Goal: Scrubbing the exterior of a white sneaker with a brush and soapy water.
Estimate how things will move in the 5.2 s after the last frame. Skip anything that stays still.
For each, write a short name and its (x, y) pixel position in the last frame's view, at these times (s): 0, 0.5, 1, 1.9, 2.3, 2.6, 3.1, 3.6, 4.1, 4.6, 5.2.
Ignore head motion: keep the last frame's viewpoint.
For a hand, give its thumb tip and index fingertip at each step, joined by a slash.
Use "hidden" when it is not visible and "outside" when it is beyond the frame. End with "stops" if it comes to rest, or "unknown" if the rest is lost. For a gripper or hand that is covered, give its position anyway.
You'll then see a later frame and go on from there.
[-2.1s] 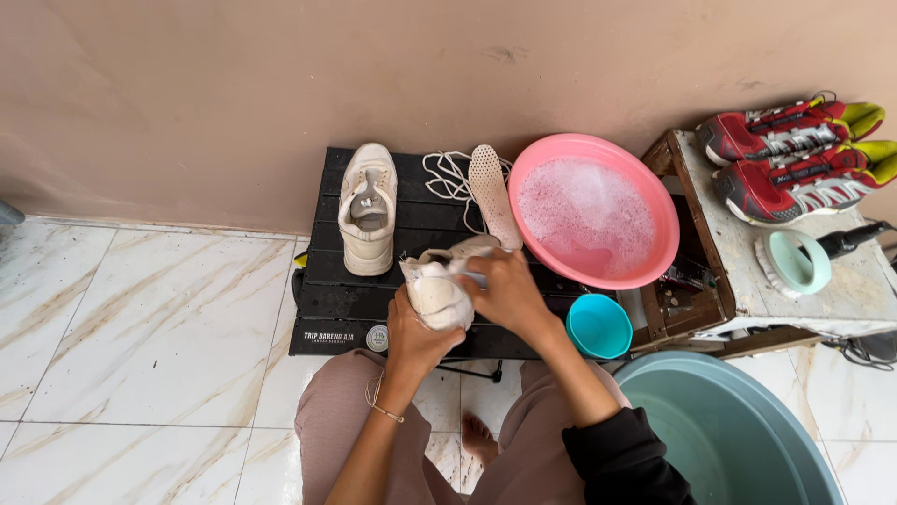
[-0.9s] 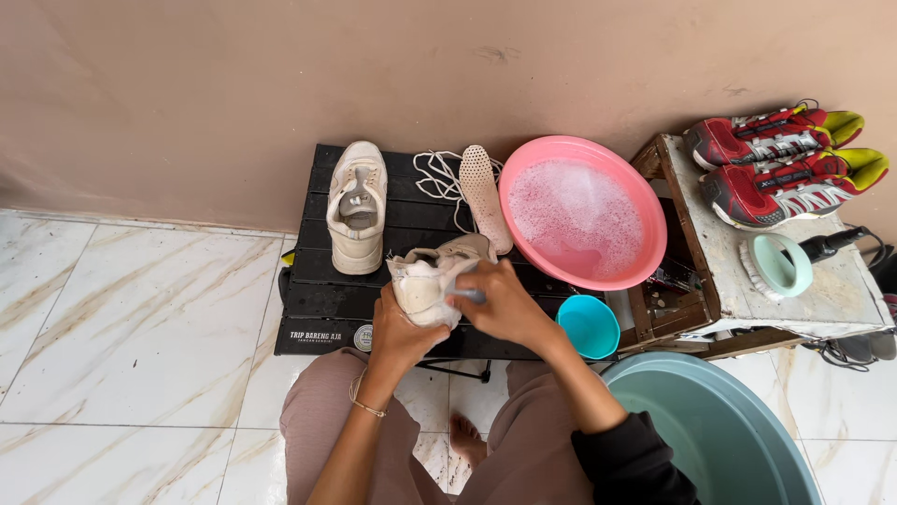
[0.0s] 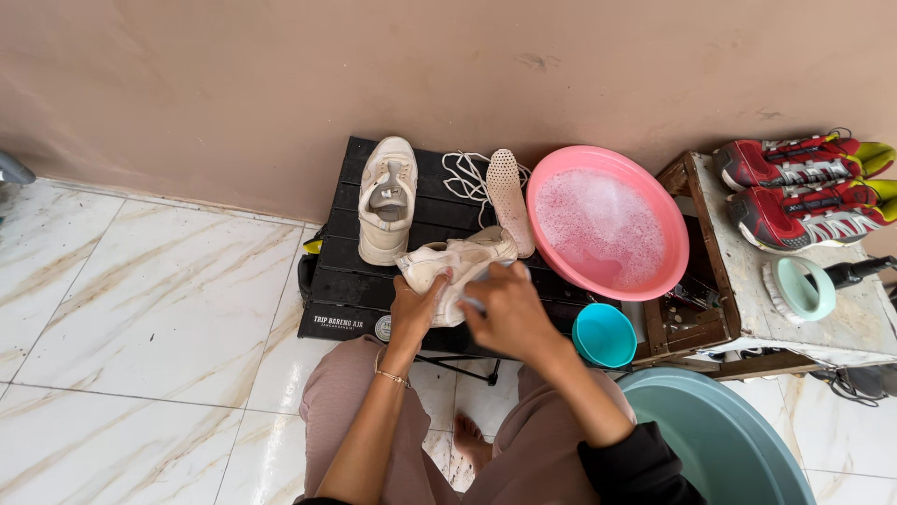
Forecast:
white sneaker: (451, 269) (456, 262) (452, 262) (458, 263) (461, 259) (458, 262) (463, 261) (457, 262) (446, 260) (431, 255) (442, 264)
grey-blue scrub brush: (472, 299) (469, 308) (502, 279) (471, 304) (473, 301) (495, 282) (476, 296) (480, 308) (534, 261) (467, 263) (488, 267)
left hand: (451, 269)/(417, 280) (450, 262)/(417, 280) (447, 257)/(419, 273) (447, 267)/(422, 276) (453, 262)/(419, 270) (457, 259)/(423, 265) (457, 254)/(419, 256) (447, 257)/(414, 260) (426, 256)/(401, 276) (432, 264)/(390, 275) (445, 273)/(398, 270)
right hand: (462, 313)/(474, 317) (435, 348)/(445, 351) (467, 295)/(478, 304) (428, 335)/(447, 348) (436, 338)/(449, 347) (474, 296)/(484, 300) (443, 331)/(454, 333) (458, 328)/(470, 329) (528, 266)/(526, 259) (456, 271)/(453, 256) (473, 272)/(487, 270)

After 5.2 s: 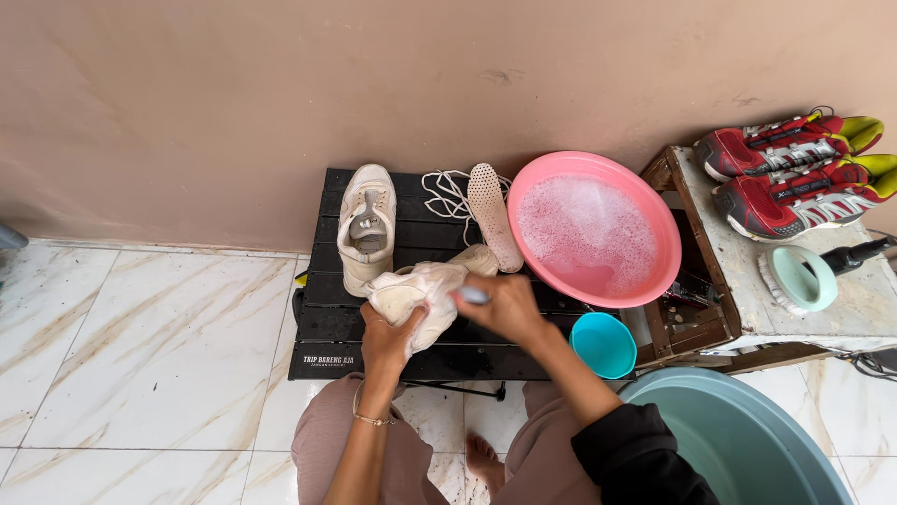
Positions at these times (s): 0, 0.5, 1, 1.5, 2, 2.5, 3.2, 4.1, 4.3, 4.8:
white sneaker: (423, 293) (424, 297) (418, 298) (427, 298) (427, 298) (434, 297) stops
grey-blue scrub brush: (468, 293) (456, 315) (459, 305) (495, 273) (476, 303) (501, 272) (503, 275) (459, 327) (484, 298) (455, 325)
left hand: (426, 303)/(381, 303) (418, 304)/(378, 309) (413, 303)/(370, 305) (423, 305)/(376, 303) (423, 303)/(377, 299) (427, 305)/(380, 301) (434, 315)/(388, 300) (422, 306)/(388, 284) (430, 310)/(394, 282) (425, 314)/(395, 287)
right hand: (453, 300)/(468, 297) (434, 318)/(449, 314) (441, 331)/(457, 339) (475, 296)/(481, 302) (457, 320)/(468, 324) (479, 294)/(486, 299) (486, 290)/(494, 296) (439, 336)/(452, 340) (472, 298)/(482, 300) (431, 335)/(439, 335)

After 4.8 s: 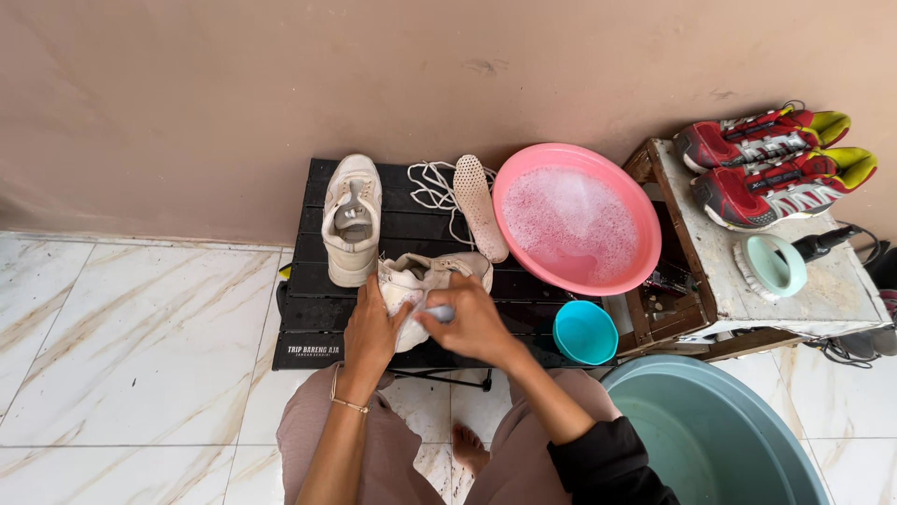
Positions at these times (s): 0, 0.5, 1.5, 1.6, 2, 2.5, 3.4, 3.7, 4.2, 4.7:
grey-blue scrub brush: (439, 311) (457, 290) (460, 290) (442, 299) (436, 303) (458, 292) (429, 319) (417, 323) (434, 290) (415, 310)
left hand: (409, 302)/(380, 275) (409, 299)/(381, 270) (410, 303)/(385, 271) (410, 299)/(386, 269) (410, 299)/(384, 267) (408, 302)/(384, 268) (384, 326)/(354, 287) (385, 326)/(360, 287) (387, 320)/(364, 286) (380, 318)/(361, 284)
right hand: (415, 322)/(423, 321) (449, 290)/(459, 294) (453, 294)/(463, 293) (429, 306)/(441, 306) (422, 320)/(435, 327) (445, 300)/(453, 301) (421, 345)/(418, 335) (405, 337)/(403, 333) (431, 296)/(431, 292) (406, 325)/(400, 325)

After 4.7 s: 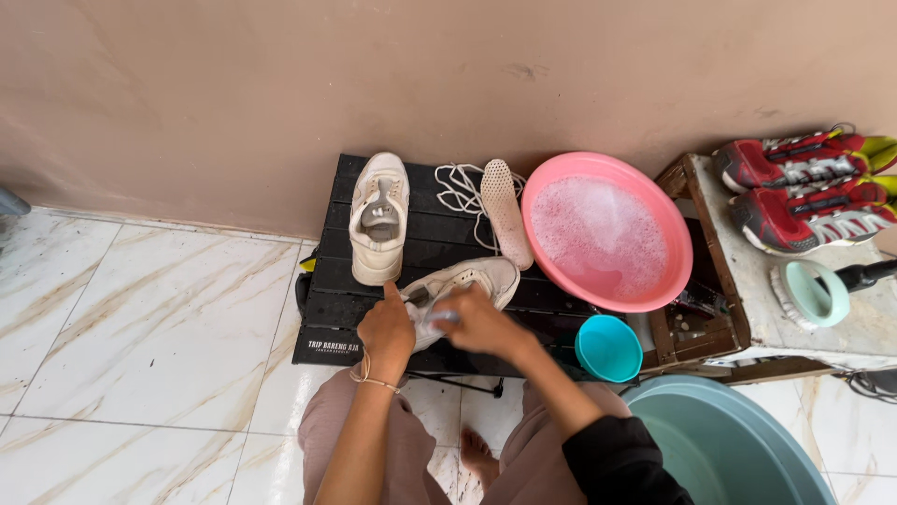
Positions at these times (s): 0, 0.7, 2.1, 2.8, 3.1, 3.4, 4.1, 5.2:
grey-blue scrub brush: (442, 313) (453, 294) (476, 283) (436, 319) (448, 311) (464, 295) (427, 318) (513, 276)
left hand: (403, 318)/(385, 283) (398, 318)/(385, 282) (401, 319)/(385, 282) (408, 319)/(383, 284) (407, 319)/(385, 284) (409, 319)/(385, 285) (403, 318)/(384, 284) (450, 315)/(443, 283)
right hand: (432, 328)/(425, 328) (446, 299)/(446, 300) (449, 295)/(449, 294) (434, 330)/(433, 327) (441, 322)/(438, 317) (450, 311)/(451, 305) (428, 320)/(425, 319) (502, 280)/(507, 273)

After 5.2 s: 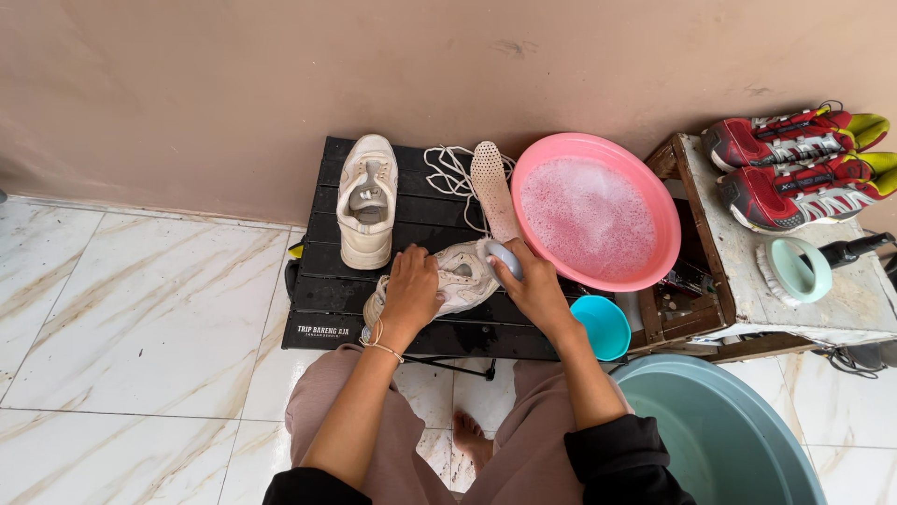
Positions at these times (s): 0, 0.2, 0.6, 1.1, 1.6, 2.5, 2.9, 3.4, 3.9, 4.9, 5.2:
white sneaker: (450, 281) (448, 283) (434, 291) (433, 286) (429, 287) (436, 281) (429, 292) (429, 292) (432, 295) (436, 262) (431, 256)
grey-blue scrub brush: (502, 258) (500, 272) (458, 286) (456, 277) (453, 276) (439, 308) (449, 286) (466, 276) (492, 286) (417, 300) (432, 291)
left hand: (440, 299)/(432, 267) (441, 286)/(442, 274) (429, 273)/(436, 270) (431, 278)/(437, 272) (434, 283)/(436, 269) (436, 276)/(438, 267) (434, 276)/(437, 267) (407, 246)/(418, 245) (407, 322)/(382, 277) (406, 264)/(393, 280) (402, 256)/(391, 277)
right hand: (491, 262)/(496, 255) (490, 266)/(498, 262) (450, 295)/(448, 289) (444, 283)/(443, 276) (444, 284)/(439, 280) (431, 327)/(426, 321) (444, 294)/(442, 292) (455, 281)/(460, 273) (495, 262)/(500, 269) (395, 296)/(428, 307) (410, 298)/(433, 293)

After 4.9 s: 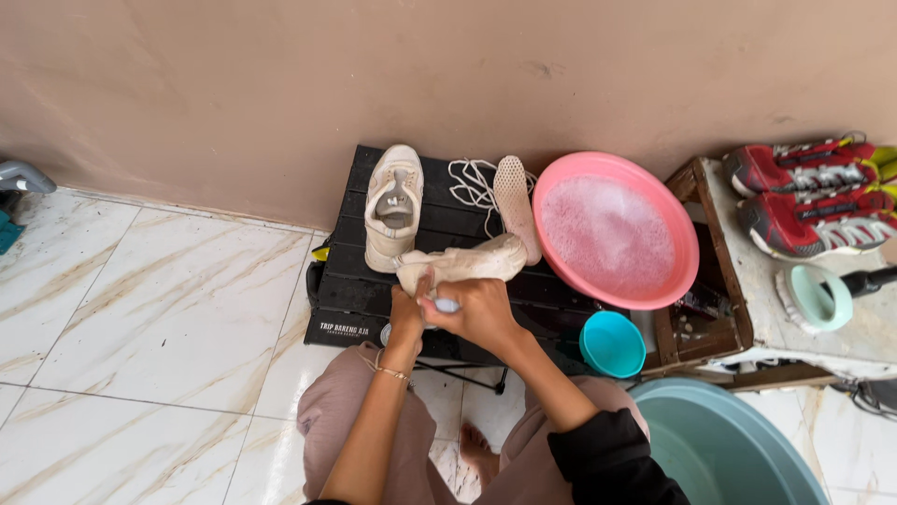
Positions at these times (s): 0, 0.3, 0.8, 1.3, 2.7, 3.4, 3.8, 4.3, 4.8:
white sneaker: (460, 268) (454, 263) (462, 265) (451, 273) (447, 272) (451, 271) (469, 270) (470, 268) (482, 277)
grey-blue scrub brush: (442, 302) (456, 294) (470, 292) (523, 242) (480, 273) (457, 274) (443, 292) (485, 285) (534, 264)
left hand: (431, 268)/(416, 284) (427, 261)/(414, 281) (454, 274)/(425, 282) (456, 264)/(423, 275) (445, 269)/(423, 282) (452, 273)/(432, 285) (456, 274)/(439, 286) (461, 269)/(441, 282) (462, 265)/(441, 269)
right hand: (421, 297)/(452, 309) (435, 301)/(456, 296) (449, 292)/(469, 288) (537, 237)/(530, 224) (467, 273)/(481, 294) (438, 295)/(461, 312) (414, 330)/(448, 340) (447, 324)/(474, 334) (527, 246)/(538, 265)

